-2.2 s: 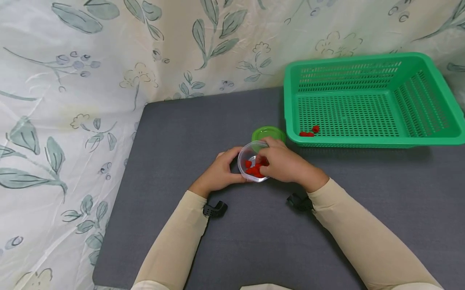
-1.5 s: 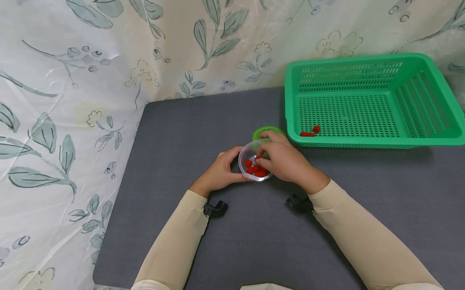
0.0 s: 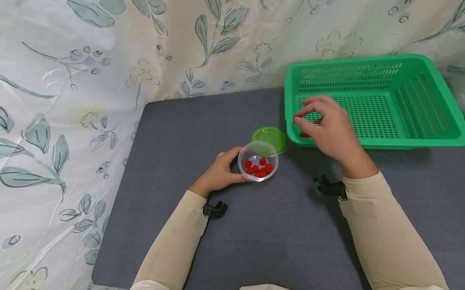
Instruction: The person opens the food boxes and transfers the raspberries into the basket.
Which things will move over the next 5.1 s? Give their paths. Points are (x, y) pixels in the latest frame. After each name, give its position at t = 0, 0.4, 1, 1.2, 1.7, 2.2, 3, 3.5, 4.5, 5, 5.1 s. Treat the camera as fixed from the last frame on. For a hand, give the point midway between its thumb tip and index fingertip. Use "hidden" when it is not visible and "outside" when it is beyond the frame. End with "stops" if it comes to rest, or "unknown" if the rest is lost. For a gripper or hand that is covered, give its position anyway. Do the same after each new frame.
right hand: (299, 119) (304, 117) (286, 127) (274, 136) (259, 156) (262, 160) (264, 164) stops

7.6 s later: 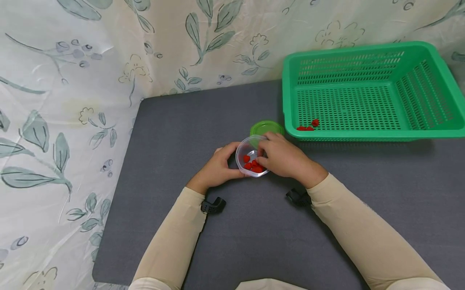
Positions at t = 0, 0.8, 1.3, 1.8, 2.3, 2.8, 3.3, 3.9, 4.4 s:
red raspberry: hidden hidden hidden hidden (256, 162) (254, 158) (257, 153) (253, 148) (274, 121)
right hand: (261, 160) (262, 160) (262, 159) (261, 161) (261, 163) (260, 161) (260, 156) (259, 151) (280, 123)

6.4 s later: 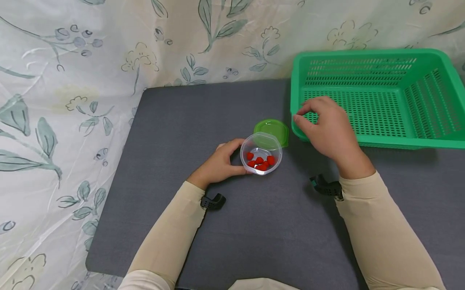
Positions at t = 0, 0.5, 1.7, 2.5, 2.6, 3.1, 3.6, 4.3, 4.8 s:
right hand: (299, 117) (287, 121) (258, 148) (258, 147) (258, 147) (259, 151) (261, 160) (260, 157) (259, 153)

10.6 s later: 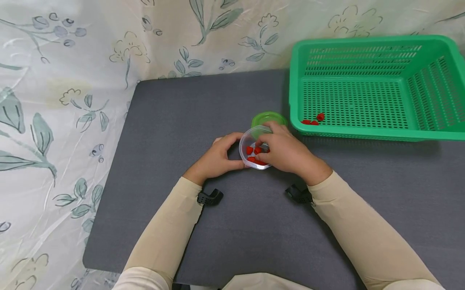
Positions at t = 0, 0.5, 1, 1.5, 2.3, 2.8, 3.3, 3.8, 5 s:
red raspberry: (258, 151) (259, 153) (257, 142) (255, 138) (279, 111) (295, 103) (302, 103) (302, 104) hidden
right hand: (259, 153) (262, 155) (261, 147) (260, 142) (283, 113) (298, 105) (305, 104) (305, 105) (264, 130)

